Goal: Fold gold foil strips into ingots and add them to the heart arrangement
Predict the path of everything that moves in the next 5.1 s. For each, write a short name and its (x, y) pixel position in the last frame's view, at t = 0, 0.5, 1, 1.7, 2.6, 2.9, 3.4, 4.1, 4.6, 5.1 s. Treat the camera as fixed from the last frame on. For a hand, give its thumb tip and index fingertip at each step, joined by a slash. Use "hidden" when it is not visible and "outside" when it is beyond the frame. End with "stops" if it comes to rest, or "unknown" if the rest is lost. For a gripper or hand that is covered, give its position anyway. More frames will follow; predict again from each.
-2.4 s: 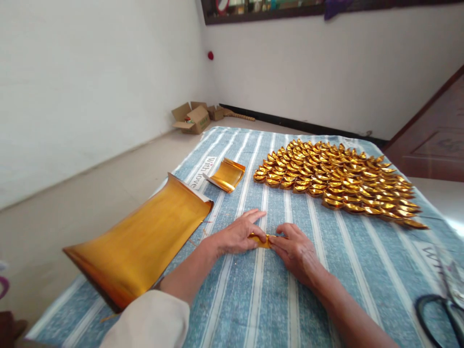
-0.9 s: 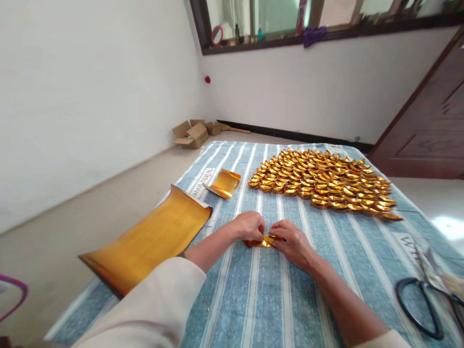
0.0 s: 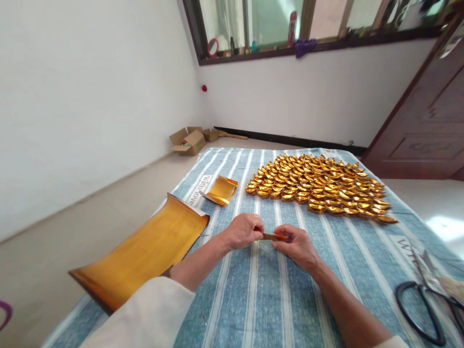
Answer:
small folded gold foil piece: (270, 237) (260, 240) (260, 247) (259, 241) stops
left hand: (260, 238)/(261, 241) (260, 240)/(261, 248) (259, 250)/(263, 251) (261, 252)/(262, 250) (256, 249)/(261, 240) (256, 249)/(261, 240) (256, 250)/(261, 241) (253, 260)/(262, 247) (260, 255)/(260, 249) (261, 255)/(260, 249)
right hand: (273, 243)/(274, 241) (264, 256)/(262, 260) (264, 261)/(262, 265) (264, 255)/(261, 259) (263, 251)/(264, 256) (264, 252)/(265, 257) (263, 252)/(265, 256) (264, 259)/(257, 257) stops

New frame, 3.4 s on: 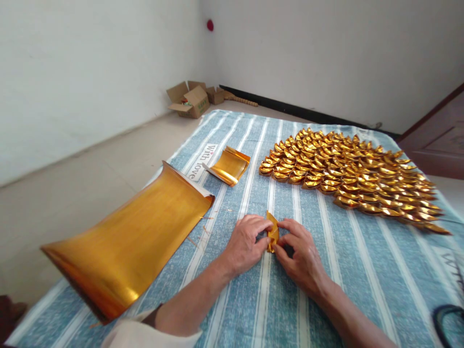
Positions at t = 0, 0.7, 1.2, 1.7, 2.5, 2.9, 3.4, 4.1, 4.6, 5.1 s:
left hand: (267, 241)/(275, 232) (263, 253)/(275, 240) (272, 248)/(273, 242) (273, 248)/(272, 242) (271, 248)/(272, 241) (270, 247)/(272, 240) (268, 248)/(272, 240) (270, 237)/(273, 238) stops
right hand: (275, 245)/(277, 249) (277, 254)/(268, 250) (277, 256)/(270, 253) (276, 254)/(270, 254) (275, 250)/(270, 251) (274, 252)/(269, 252) (274, 245)/(272, 249) stops

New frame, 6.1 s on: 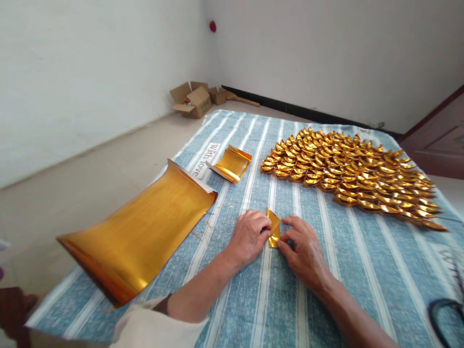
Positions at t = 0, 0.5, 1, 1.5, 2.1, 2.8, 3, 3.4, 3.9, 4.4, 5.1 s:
left hand: (271, 232)/(272, 233) (269, 232)/(272, 232) (266, 220)/(267, 212) (269, 223)/(267, 230) (272, 225)/(269, 227) (274, 227)/(272, 228) (277, 228)/(273, 230) (279, 231)/(274, 233) (277, 232)/(270, 234) (272, 229)/(277, 227) (271, 234)/(276, 235)
right hand: (278, 241)/(279, 245) (274, 241)/(277, 241) (274, 242)/(278, 245) (275, 250)/(266, 256) (273, 250)/(263, 250) (277, 234)/(279, 244) (275, 235)/(280, 245) (275, 237)/(275, 246) (273, 239)/(273, 244) (279, 234)/(283, 221) (278, 245)/(273, 249)

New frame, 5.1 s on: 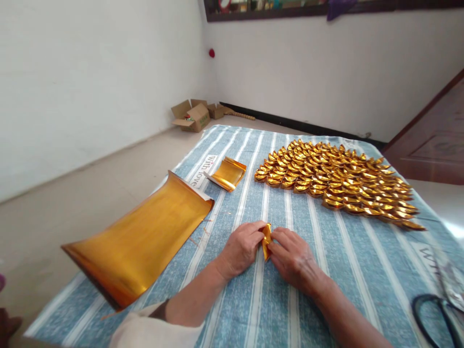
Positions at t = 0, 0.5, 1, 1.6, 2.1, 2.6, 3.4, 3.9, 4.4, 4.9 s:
left hand: (265, 238)/(270, 240) (267, 241)/(270, 241) (265, 242)/(270, 240) (261, 243)/(269, 233) (260, 236)/(270, 232) (262, 235)/(270, 230) (261, 235)/(270, 229) (261, 234)/(265, 229) (260, 234)/(264, 233) (260, 229)/(265, 231)
right hand: (271, 248)/(267, 252) (269, 252)/(264, 249) (268, 244)/(266, 246) (267, 239)/(269, 245) (267, 238)/(270, 246) (267, 234)/(269, 243) (269, 233)/(268, 241) stops

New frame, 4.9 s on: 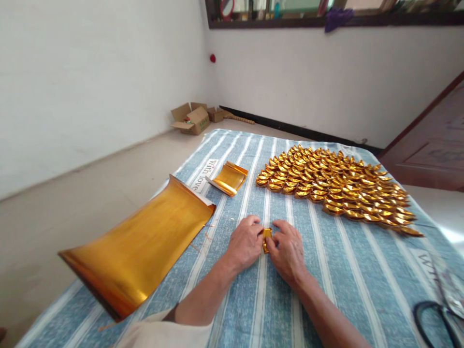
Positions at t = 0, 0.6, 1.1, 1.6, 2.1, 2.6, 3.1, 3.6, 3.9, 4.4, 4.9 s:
small folded gold foil piece: (267, 239) (266, 238) (266, 234) (269, 230) (267, 228) (265, 225) (265, 227) (266, 226) stops
left hand: (262, 235)/(267, 237) (262, 233)/(267, 233) (264, 227)/(264, 225) (266, 226)/(266, 224) (272, 233)/(269, 238) (267, 225)/(263, 235) (269, 226)/(264, 234) (268, 226)/(264, 233) (269, 228)/(265, 234) (269, 226)/(267, 229) (266, 224)/(263, 228)
right hand: (271, 236)/(268, 245) (269, 236)/(270, 246) (267, 234)/(267, 245) (270, 232)/(271, 240) (269, 235)/(272, 238) (273, 231)/(270, 236) (273, 232)/(272, 239) (273, 231)/(272, 239) (268, 236)/(268, 242) (269, 233)/(269, 238) (268, 234)/(266, 234)

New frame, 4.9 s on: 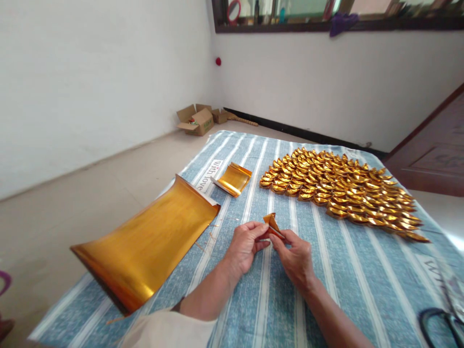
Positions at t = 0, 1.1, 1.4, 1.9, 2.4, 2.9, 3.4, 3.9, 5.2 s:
left hand: (270, 225)/(267, 229) (268, 225)/(267, 227) (270, 228)/(268, 227) (275, 232)/(274, 228) (275, 232)/(275, 234) (276, 234)/(279, 236) (268, 224)/(267, 229) (267, 225)/(269, 226) (270, 225)/(274, 228)
right hand: (272, 235)/(270, 234) (271, 235)/(271, 238) (271, 235)/(271, 239) (270, 235)/(270, 240) (270, 237)/(269, 242) (268, 238)/(269, 244) (269, 241)/(269, 230) stops

